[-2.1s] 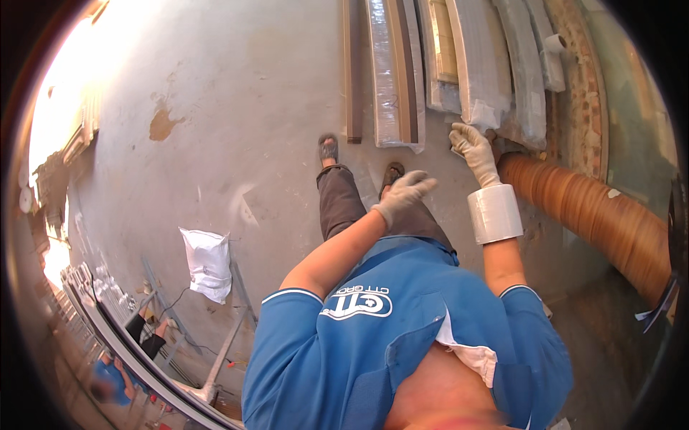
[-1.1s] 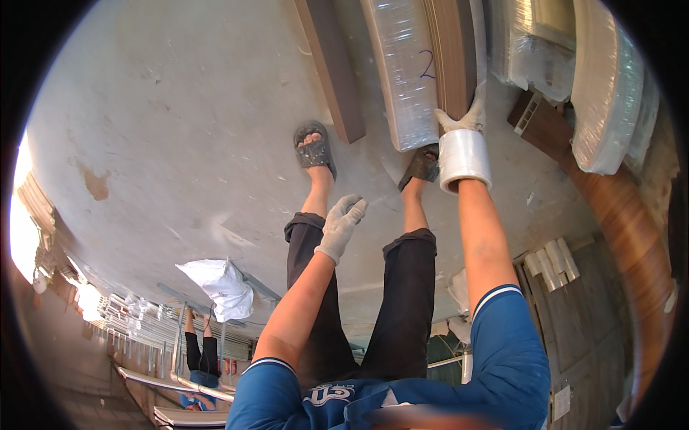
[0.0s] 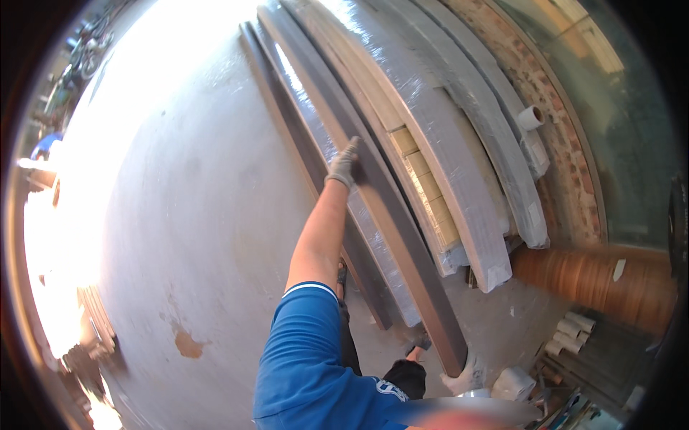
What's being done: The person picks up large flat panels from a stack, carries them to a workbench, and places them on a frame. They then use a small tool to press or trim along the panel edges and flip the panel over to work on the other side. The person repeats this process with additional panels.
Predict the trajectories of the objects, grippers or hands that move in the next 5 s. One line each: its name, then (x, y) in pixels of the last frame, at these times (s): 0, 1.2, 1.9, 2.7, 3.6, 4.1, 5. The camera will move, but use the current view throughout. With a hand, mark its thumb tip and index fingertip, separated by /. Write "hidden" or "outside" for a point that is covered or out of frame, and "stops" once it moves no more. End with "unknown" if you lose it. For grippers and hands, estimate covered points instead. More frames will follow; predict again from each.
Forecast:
long dark brown panel: (363, 172) outside outside outside outside stops
left hand: (357, 141)/(357, 150) outside unknown
right hand: (441, 379)/(471, 346) (448, 415)/(464, 392) outside/(348, 425) outside outside outside outside

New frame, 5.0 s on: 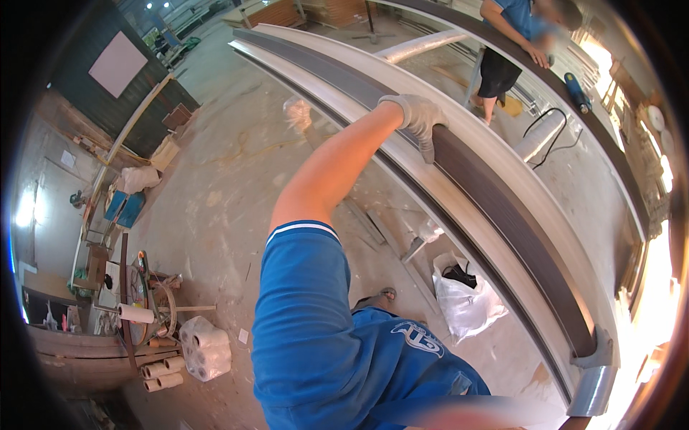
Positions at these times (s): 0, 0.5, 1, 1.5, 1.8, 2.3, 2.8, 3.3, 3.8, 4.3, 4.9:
long dark brown panel: (460, 163) (478, 220) (504, 226) (570, 188) (570, 188) (570, 188) (570, 188) (570, 188) (570, 188) (570, 188) (548, 188)
left hand: (427, 164)/(441, 133) (420, 166)/(443, 138) (412, 163)/(430, 122) (482, 222)/(500, 178) (443, 339)/(448, 321) (368, 369)/(378, 357) (272, 321)/(268, 314) outside outside outside (581, 400)/(600, 393)
right hand: (576, 358)/(596, 334) (566, 371)/(592, 340) (560, 357)/(596, 333) (501, 385)/(526, 383) (435, 390)/(452, 381) (378, 426)/(389, 422) outside outside outside outside outside

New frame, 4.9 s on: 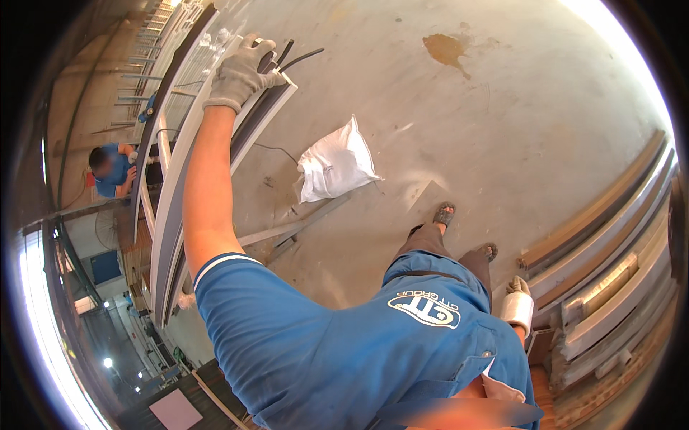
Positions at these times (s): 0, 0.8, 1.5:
long dark brown panel: (187, 159) (185, 179) (196, 168)
left hand: (278, 79)/(268, 47) (275, 59)/(270, 50) (274, 61)/(264, 42)
right hand: (517, 276)/(516, 276) (532, 273)/(532, 274) (526, 269)/(526, 269)

